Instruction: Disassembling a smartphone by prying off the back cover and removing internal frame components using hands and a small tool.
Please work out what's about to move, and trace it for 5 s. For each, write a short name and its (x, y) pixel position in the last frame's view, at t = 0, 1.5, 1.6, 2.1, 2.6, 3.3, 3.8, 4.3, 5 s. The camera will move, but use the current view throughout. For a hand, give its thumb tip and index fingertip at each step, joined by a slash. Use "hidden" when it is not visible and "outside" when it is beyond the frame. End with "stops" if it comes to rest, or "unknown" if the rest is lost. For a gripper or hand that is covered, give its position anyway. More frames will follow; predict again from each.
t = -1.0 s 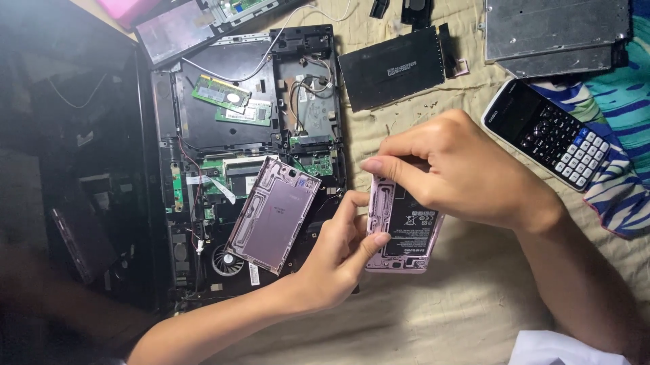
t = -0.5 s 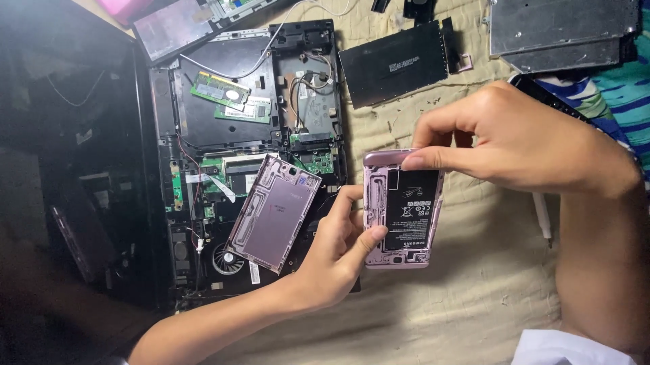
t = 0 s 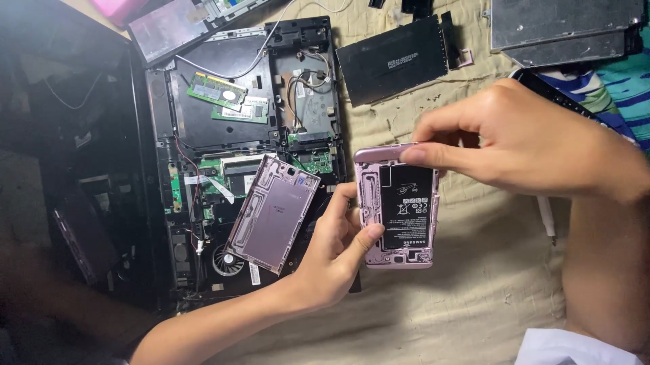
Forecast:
pink smartphone with exposed black battery: (397, 207) (401, 218) (395, 219) (422, 206) (420, 231) (418, 228) (416, 228) (416, 229) (413, 242)
left hand: (380, 224)/(378, 197) (385, 228)/(384, 209) (386, 226)/(387, 180) (394, 240)/(390, 202) (398, 240)/(398, 231) (397, 239)/(400, 229) (394, 239)/(399, 226) (396, 240)/(402, 223) (400, 260)/(403, 229)
right hand: (412, 159)/(415, 171) (371, 178)/(394, 183) (357, 178)/(381, 182) (418, 169)/(438, 164) (411, 180)/(384, 148) outside outside outside (374, 208)/(355, 169)

